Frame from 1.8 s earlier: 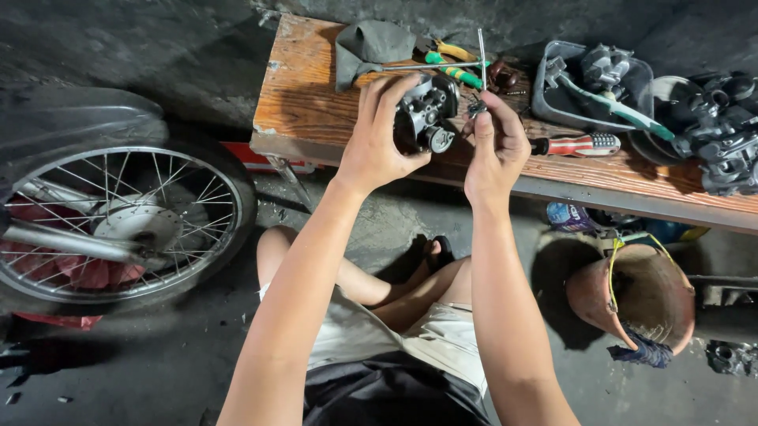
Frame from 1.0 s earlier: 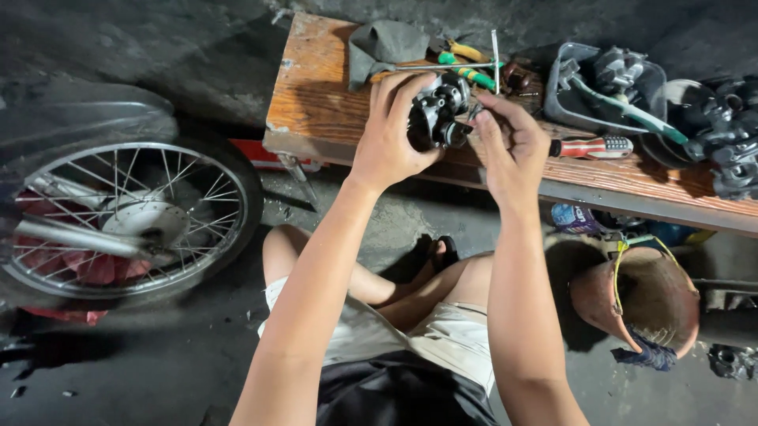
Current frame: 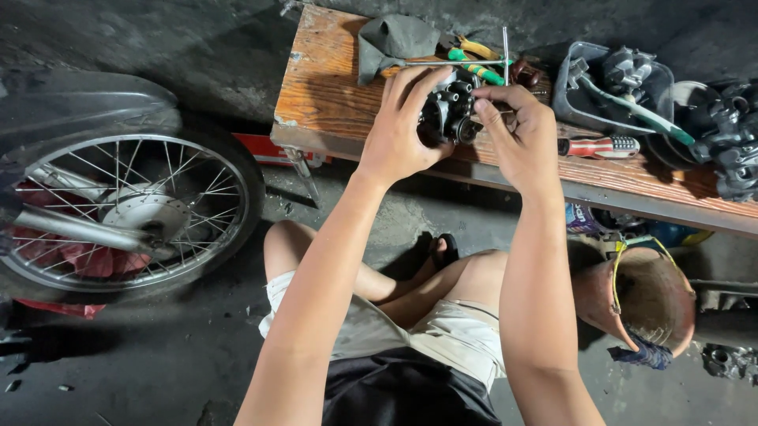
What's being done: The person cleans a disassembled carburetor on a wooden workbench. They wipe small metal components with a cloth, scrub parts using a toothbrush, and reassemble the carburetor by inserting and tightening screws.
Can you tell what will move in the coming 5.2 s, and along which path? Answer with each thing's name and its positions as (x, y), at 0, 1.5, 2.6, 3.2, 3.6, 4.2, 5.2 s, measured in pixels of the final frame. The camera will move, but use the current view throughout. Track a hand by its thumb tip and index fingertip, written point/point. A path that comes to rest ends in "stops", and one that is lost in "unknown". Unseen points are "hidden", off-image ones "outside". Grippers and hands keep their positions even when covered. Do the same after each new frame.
small metal carburetor fitting: (476, 99) (467, 109) (466, 109) (456, 107) (451, 107) hidden hidden
left hand: (452, 140)/(449, 72) (459, 113)/(456, 72) (458, 114)/(460, 72) (452, 113)/(459, 71) (446, 113)/(458, 69) (445, 106)/(458, 70) (449, 100)/(456, 69)
right hand: (481, 101)/(474, 94) (474, 109)/(473, 103) (469, 111)/(470, 100) (460, 110)/(463, 99) (453, 109)/(459, 100) (456, 112)/(478, 76) (472, 120)/(483, 82)

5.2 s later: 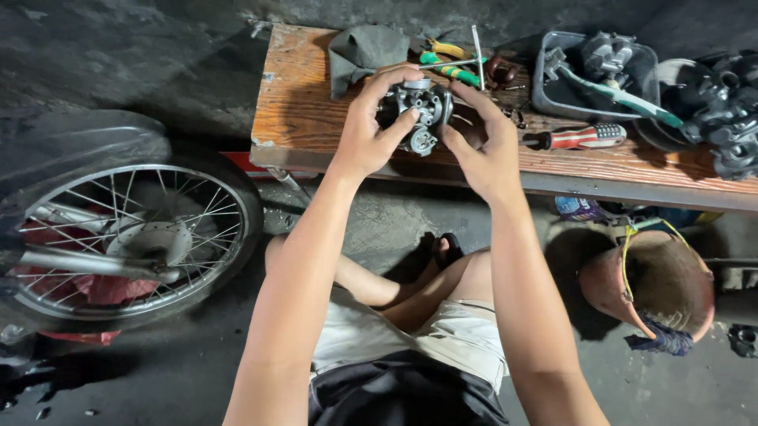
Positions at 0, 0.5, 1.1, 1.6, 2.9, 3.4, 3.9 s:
right hand: (444, 125)/(451, 86) (465, 154)/(460, 149) (495, 120)/(493, 111) (451, 119)/(452, 119) (430, 120)/(452, 101) (429, 118)/(453, 102) (460, 128)/(459, 138)

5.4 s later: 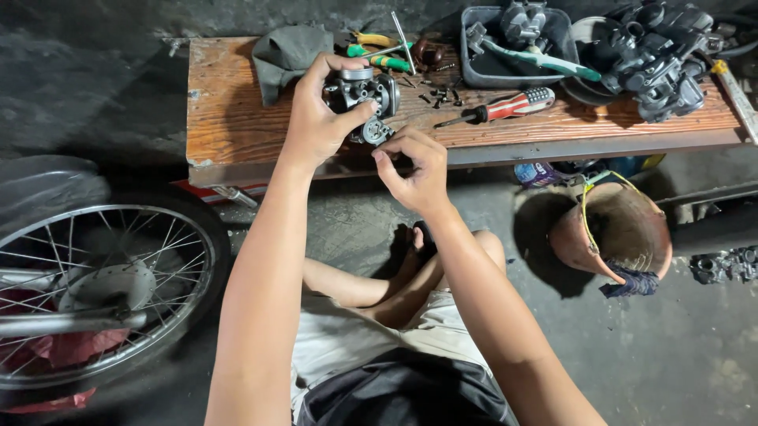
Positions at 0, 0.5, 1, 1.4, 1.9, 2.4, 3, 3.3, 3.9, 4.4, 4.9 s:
small dark screw: hidden hidden hidden hidden (462, 91) (443, 94) (391, 106) (388, 108) (381, 108) (379, 112) (381, 115)
left hand: (373, 100)/(358, 71) (376, 103)/(373, 69) stops
right hand: (377, 149)/(378, 158) (378, 150)/(378, 159) (379, 149)/(379, 158) (438, 112)/(436, 124) (462, 89)/(472, 92) (448, 87)/(444, 99) (390, 107)/(389, 118) (387, 109)/(387, 119) (385, 109)/(384, 113) (388, 113)/(384, 114) (391, 121)/(382, 110)

